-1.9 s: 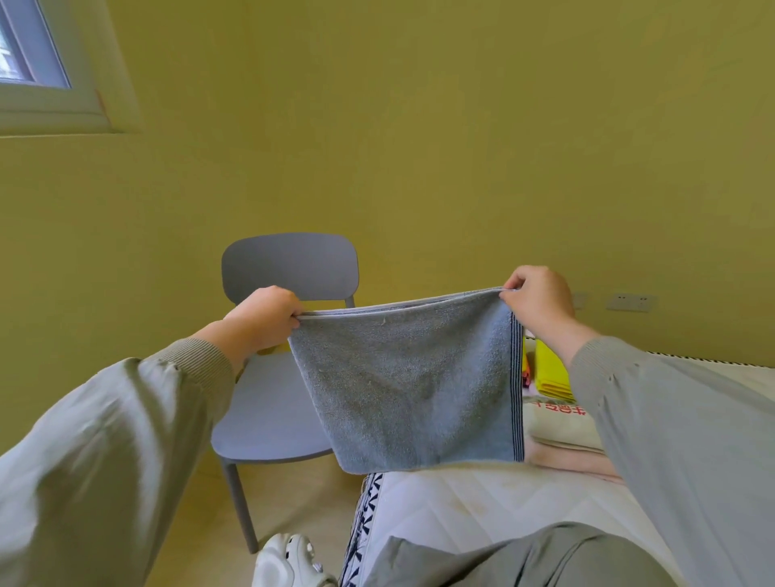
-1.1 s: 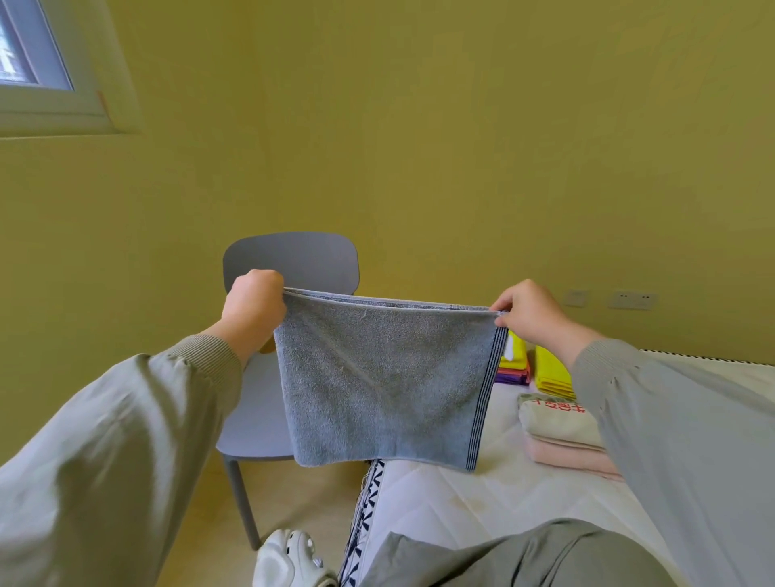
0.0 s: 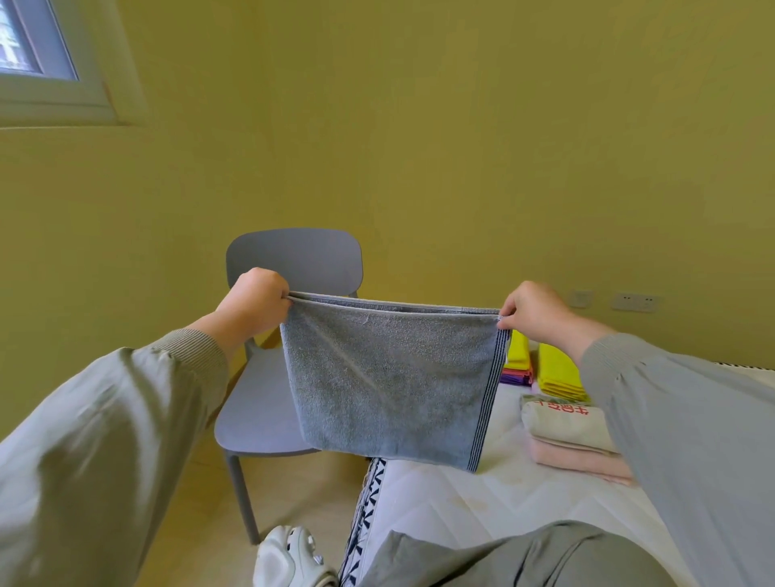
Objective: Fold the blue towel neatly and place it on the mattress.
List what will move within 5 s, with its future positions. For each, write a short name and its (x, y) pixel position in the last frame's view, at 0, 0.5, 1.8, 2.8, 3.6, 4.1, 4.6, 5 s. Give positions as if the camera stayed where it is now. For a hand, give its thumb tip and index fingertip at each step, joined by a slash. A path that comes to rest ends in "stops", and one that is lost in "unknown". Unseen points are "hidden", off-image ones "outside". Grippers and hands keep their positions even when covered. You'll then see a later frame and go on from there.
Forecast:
blue towel with dark striped end: (394, 380) (402, 371) (419, 431) (426, 420) (424, 429) stops
left hand: (276, 297)/(272, 312) (281, 300)/(293, 282) (338, 349)/(341, 357) (349, 433)/(337, 422) (360, 460)/(350, 451) (354, 464)/(350, 455) (400, 470)/(396, 452) (406, 460)/(402, 461)
right hand: (496, 325)/(500, 323) (509, 292)/(508, 274) (487, 357)/(488, 357) (506, 416)/(500, 408) (509, 453)/(507, 446) (509, 450)/(510, 443) (459, 447)/(463, 440) (458, 455)/(451, 453)

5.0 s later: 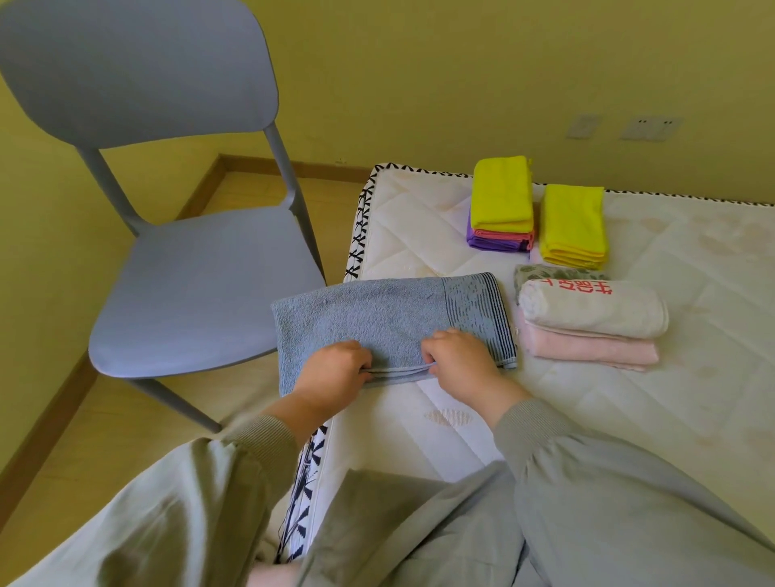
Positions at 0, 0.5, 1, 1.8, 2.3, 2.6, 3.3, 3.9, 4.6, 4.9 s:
blue towel with dark striped end: (394, 327) (397, 328) (398, 334) (399, 333) (393, 334) (394, 335) (390, 332) (358, 302) (338, 309) (341, 318)
left hand: (366, 369)/(361, 370) (368, 299)/(365, 282) (390, 322)/(379, 290) (387, 320)/(377, 287) (327, 311)/(307, 286) (294, 319)/(271, 298) (303, 295)/(296, 299) (327, 185)/(307, 155) (225, 131)/(209, 118) (148, 16)/(183, 69)
right hand: (436, 358)/(426, 356) (425, 320)/(430, 306) (431, 306)/(440, 278) (415, 316)/(424, 287) (418, 318)/(425, 288) (417, 318)/(425, 288) (411, 320)/(422, 285) (348, 227)/(367, 220) (334, 128)/(311, 82) (350, 72)/outside

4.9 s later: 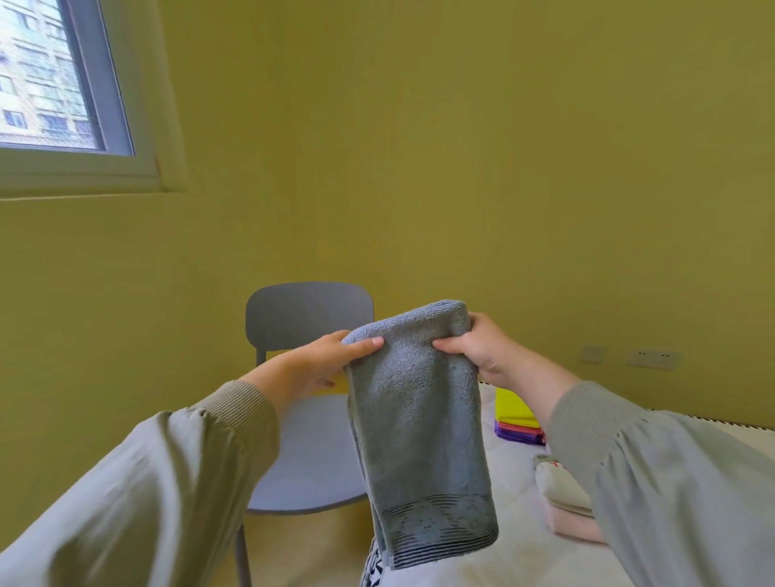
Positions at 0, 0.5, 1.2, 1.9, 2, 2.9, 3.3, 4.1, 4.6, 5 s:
blue towel with dark striped end: (419, 430) (429, 419) (411, 434) (379, 445) (368, 446) (378, 428) (382, 399) (439, 481) (439, 503) (441, 508)
left hand: (384, 337)/(374, 340) (382, 351)/(380, 319) (354, 348)/(372, 337) (315, 350)/(323, 356) (307, 348)/(322, 355) (300, 334)/(308, 345) (318, 311)/(324, 290) (389, 372)/(393, 378) (399, 417)/(405, 420) (406, 421)/(408, 430)
right hand: (429, 349)/(428, 330) (455, 343)/(450, 319) (439, 341)/(435, 340) (436, 359)/(432, 360) (446, 359)/(439, 365) (422, 328)/(435, 330) (432, 309)/(438, 311) (470, 375)/(479, 382) (465, 417)/(466, 423) (465, 423)/(468, 431)

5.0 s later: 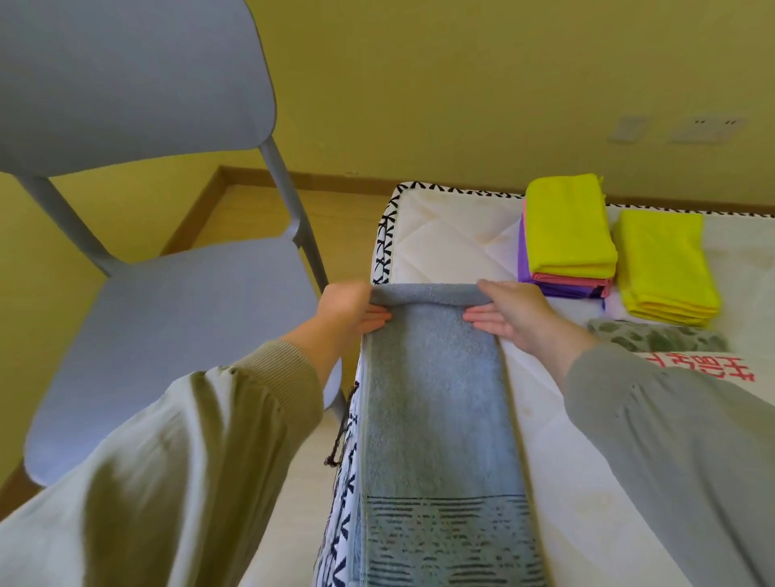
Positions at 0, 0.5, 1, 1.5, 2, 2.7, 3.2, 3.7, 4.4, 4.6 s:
blue towel with dark striped end: (438, 424) (448, 468) (448, 459) (455, 439) (456, 462) (454, 453) (458, 447) (460, 474) (457, 443) (460, 474)
left hand: (369, 291)/(375, 301) (381, 334)/(370, 328) (375, 350)/(372, 308) (361, 333)/(377, 319) (380, 371)/(376, 360) (397, 378)/(392, 342) (359, 394)/(382, 370) (401, 416)/(391, 412) (363, 443)/(396, 403) (414, 466)/(401, 443)
right hand: (476, 282)/(479, 290) (480, 335)/(490, 329) (476, 349)/(485, 325) (499, 332)/(495, 316) (492, 370)/(495, 344) (477, 373)/(475, 341) (498, 379)/(487, 358) (483, 409)/(485, 396) (506, 441)/(485, 407) (473, 445)/(488, 434)

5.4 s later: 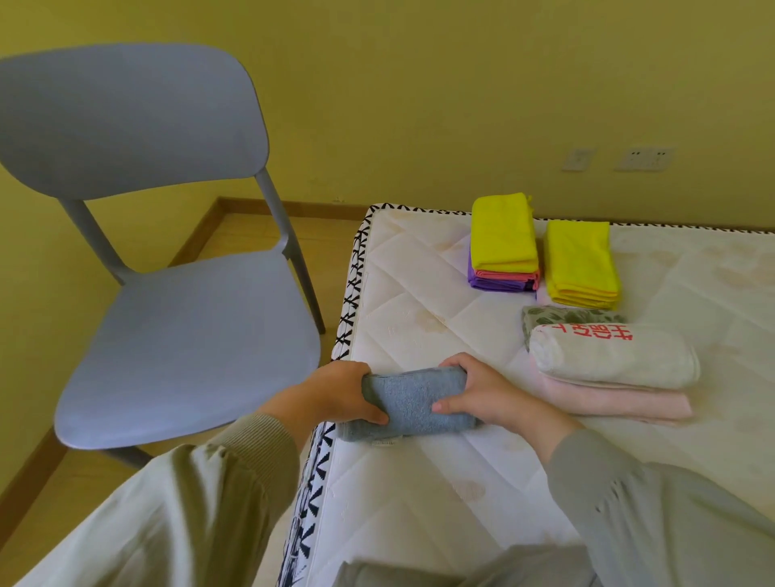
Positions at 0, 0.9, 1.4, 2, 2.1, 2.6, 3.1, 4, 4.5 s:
blue towel with dark striped end: (409, 403) (505, 322) (511, 313) hidden hidden hidden (377, 318) (370, 317) (351, 307)
left hand: (388, 416)/(371, 389) (519, 351)/(493, 363) (501, 329)/(473, 326) (384, 262)/(355, 179) (322, 259)/(287, 163) (351, 285)/(325, 213) (343, 326)/(315, 302) (360, 342)/(367, 345) (356, 355)/(353, 339)
right hand: (430, 408)/(436, 370) (482, 289)/(507, 284) (510, 272)/(524, 282) (477, 196)/(490, 177) (444, 185)/(455, 164) (436, 210)/(448, 193) (431, 281)/(440, 270) (390, 304)/(366, 284) (351, 282)/(367, 289)

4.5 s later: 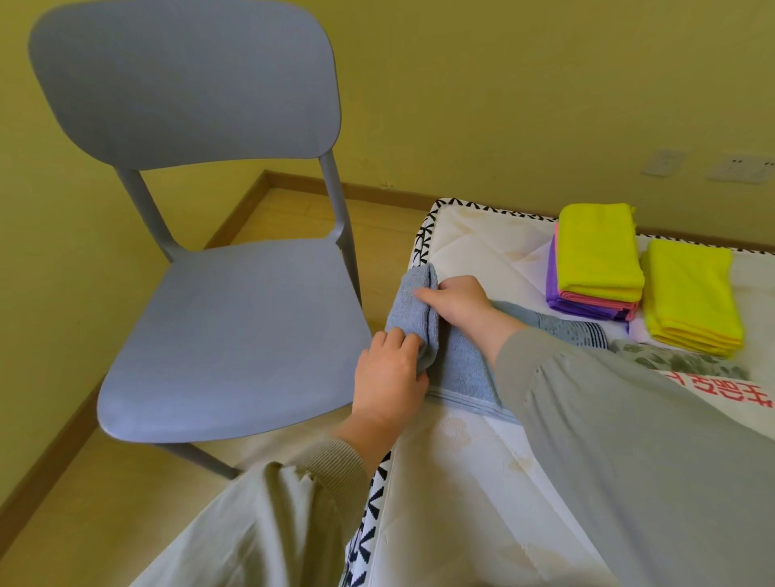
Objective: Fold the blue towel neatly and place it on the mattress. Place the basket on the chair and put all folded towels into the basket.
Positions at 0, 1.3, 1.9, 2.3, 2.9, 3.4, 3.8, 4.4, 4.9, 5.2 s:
blue towel with dark striped end: (446, 345) (531, 362) (533, 357) (533, 351) (525, 362) (518, 369) (556, 364) (562, 360) (566, 363) (568, 380)
left hand: (415, 375)/(413, 357) (464, 388)/(503, 381) (491, 362)/(483, 364) (478, 354)/(469, 331) (507, 387)/(466, 357) (520, 416)/(493, 386) (533, 403)/(520, 395) (547, 400)/(540, 394) (539, 393)/(528, 381) (514, 353)/(485, 297)
right hand: (416, 291)/(435, 302) (510, 325)/(513, 354) (516, 346)/(519, 359) (561, 352)/(552, 346) (544, 327)/(532, 351) (515, 324)/(517, 351) (577, 319)/(577, 343) (576, 325)/(569, 310) (571, 329)/(581, 315) (572, 306)/(584, 295)

